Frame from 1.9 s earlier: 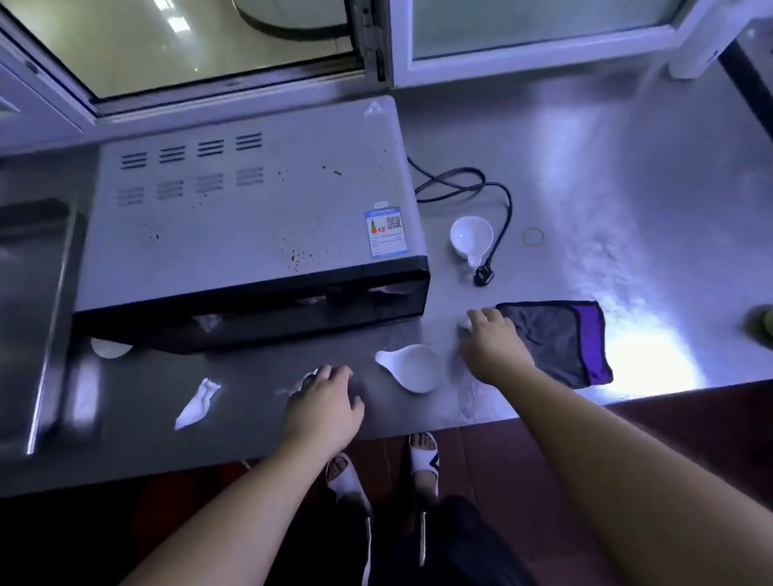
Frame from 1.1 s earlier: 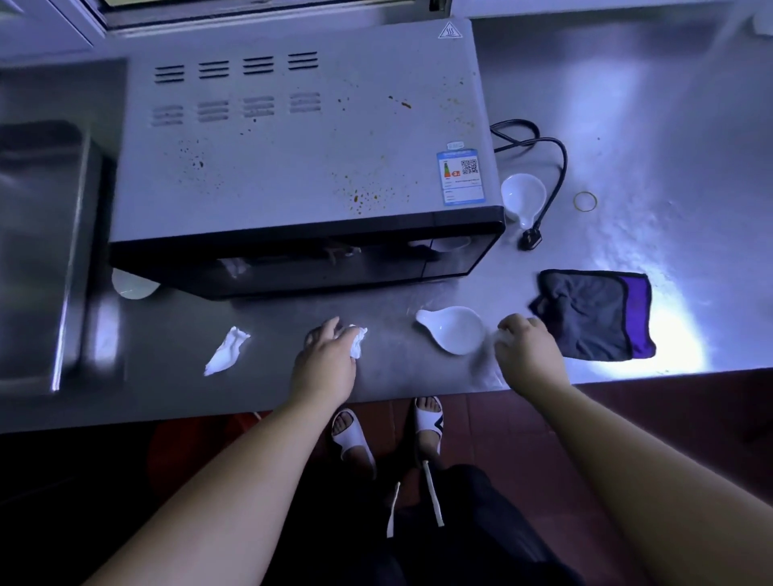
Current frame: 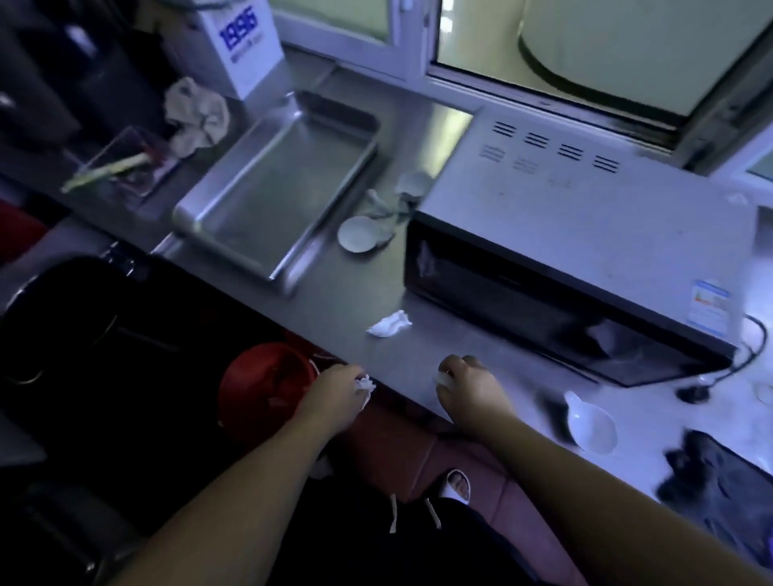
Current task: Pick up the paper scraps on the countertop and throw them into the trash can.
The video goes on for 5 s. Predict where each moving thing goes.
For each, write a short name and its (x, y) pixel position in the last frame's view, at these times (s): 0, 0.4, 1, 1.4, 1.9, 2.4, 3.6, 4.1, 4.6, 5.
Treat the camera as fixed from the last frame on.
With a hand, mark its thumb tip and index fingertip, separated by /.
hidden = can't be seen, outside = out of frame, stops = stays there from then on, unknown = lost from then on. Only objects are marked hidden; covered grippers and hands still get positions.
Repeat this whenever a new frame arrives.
crumpled white paper scrap: (365, 385) (205, 391) (163, 394) (199, 389) (195, 395) hidden hidden hidden hidden hidden
crumpled white paper scrap: (443, 379) (280, 370) (223, 371) (246, 371) hidden hidden hidden hidden hidden hidden
left hand: (362, 392)/(358, 402) (215, 402)/(217, 400) (181, 394)/(180, 399) (212, 393)/(210, 395) (210, 403)/(208, 397) (177, 392)/(178, 380) (304, 326)/(312, 316) (330, 305)/(335, 296) (362, 246)/(367, 240) (382, 226)/(393, 228)
right hand: (447, 384)/(447, 378) (277, 372)/(282, 366) (222, 372)/(227, 370) (241, 372)/(249, 371) (247, 384)/(255, 367) (212, 366)/(225, 355) (373, 325)/(385, 315) (399, 335)/(392, 326) (393, 312)/(388, 309) (380, 306)/(382, 306)

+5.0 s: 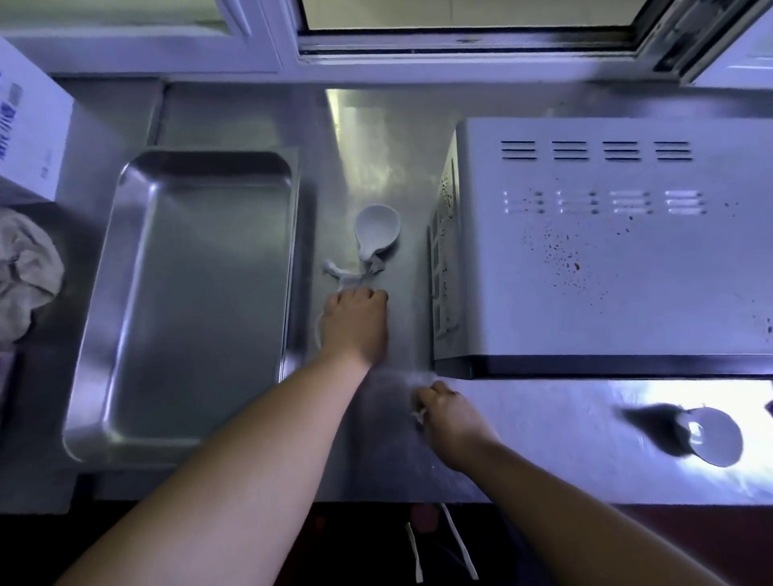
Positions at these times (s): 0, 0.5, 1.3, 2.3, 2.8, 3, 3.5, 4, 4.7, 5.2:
crumpled white paper scrap: (419, 414) (423, 414) hidden (292, 581) (268, 575) hidden hidden hidden hidden hidden
crumpled white paper scrap: hidden hidden (364, 455) outside outside outside hidden hidden hidden hidden
left hand: (371, 313)/(381, 303) (380, 315)/(391, 311) (362, 462)/(363, 459) outside outside outside outside (342, 498)/(339, 475) (327, 346)/(331, 323) (334, 276)/(340, 265)
right hand: (421, 414)/(420, 407) (434, 408)/(428, 414) (431, 453)/(417, 450) outside outside outside (308, 566)/(307, 551) (384, 432)/(377, 410) (380, 327)/(378, 314) (374, 263)/(377, 265)

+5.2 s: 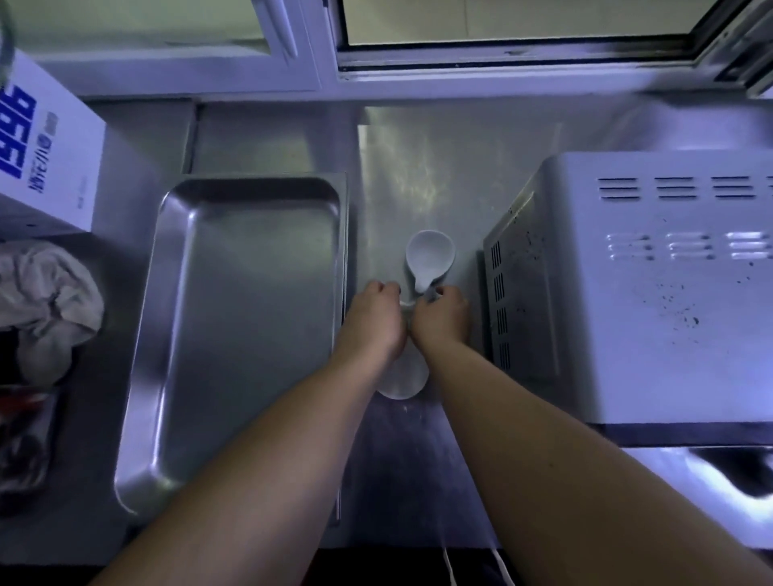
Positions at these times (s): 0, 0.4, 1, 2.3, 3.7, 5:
twisted white paper scrap: (405, 303) (407, 307) (410, 312) (422, 430) outside (348, 564)
small white paper scrap: (429, 294) (434, 294) (440, 332) hidden outside hidden
left hand: (391, 310)/(395, 297) (398, 306)/(396, 301) (379, 309)/(388, 303) (413, 459)/(417, 465) outside (346, 581)/(339, 576)
right hand: (430, 294)/(431, 295) (429, 298)/(431, 285) (448, 335)/(432, 322) (469, 444)/(452, 443) outside (364, 549)/(369, 546)

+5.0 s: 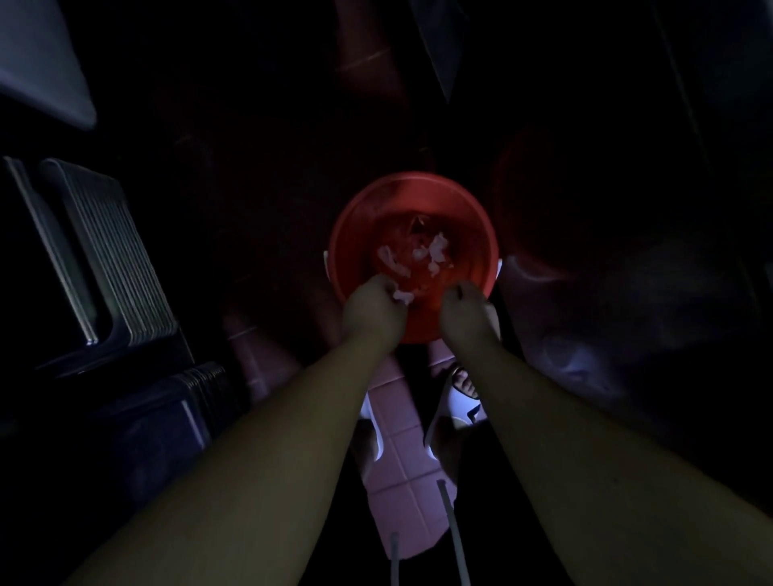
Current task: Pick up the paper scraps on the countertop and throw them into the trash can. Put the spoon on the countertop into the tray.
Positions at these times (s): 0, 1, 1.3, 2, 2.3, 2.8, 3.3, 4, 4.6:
right hand: (456, 310)/(451, 316) outside unknown

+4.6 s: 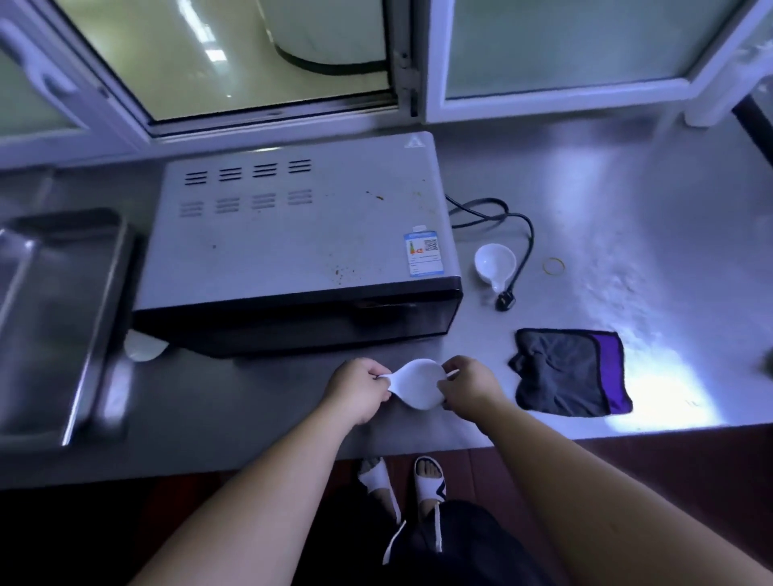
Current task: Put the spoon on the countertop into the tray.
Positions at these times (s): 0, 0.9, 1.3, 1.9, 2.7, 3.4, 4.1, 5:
white ceramic spoon: (418, 383) (133, 479) (64, 452) (2, 391) outside outside stops
left hand: (382, 381)/(391, 378) (97, 505)/(101, 497) (34, 486)/(33, 479) outside outside outside outside/(4, 380) (276, 449)/(290, 432)
right hand: (445, 383)/(442, 374) (171, 457)/(167, 463) (100, 425)/(97, 435) (30, 357)/(31, 365) outside (1, 366)/(0, 362) (42, 370)/(47, 358) (357, 451)/(364, 422)

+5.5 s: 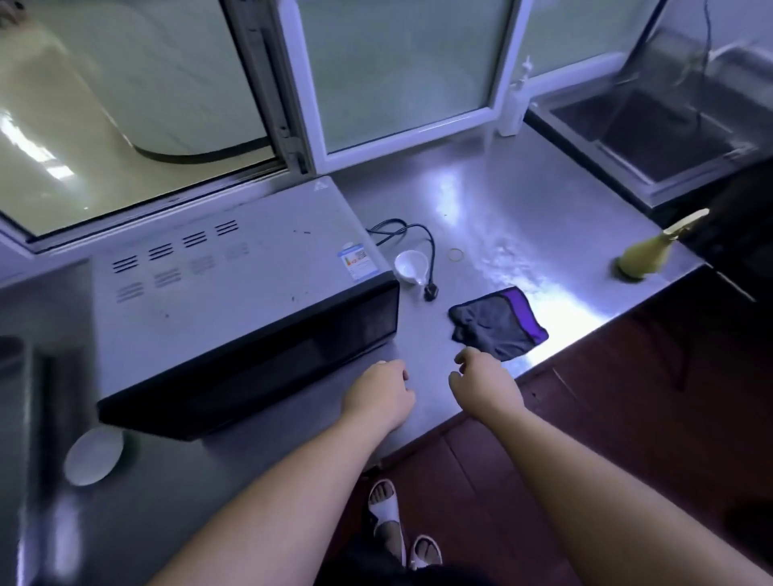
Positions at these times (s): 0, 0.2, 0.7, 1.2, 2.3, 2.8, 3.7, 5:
white ceramic spoon: (412, 267) (412, 267) (412, 267) (412, 267) (424, 268) (445, 298) (243, 536) outside
left hand: (404, 382)/(406, 370) (415, 353)/(420, 344) (457, 308)/(454, 301) (435, 275)/(429, 281) (425, 283)/(426, 281) (444, 316)/(444, 314) outside outside
right hand: (458, 372)/(458, 356) (468, 340)/(469, 339) (477, 282)/(473, 272) (452, 244)/(444, 243) (444, 249)/(432, 249) (465, 277)/(458, 279) (274, 495)/(273, 501) outside

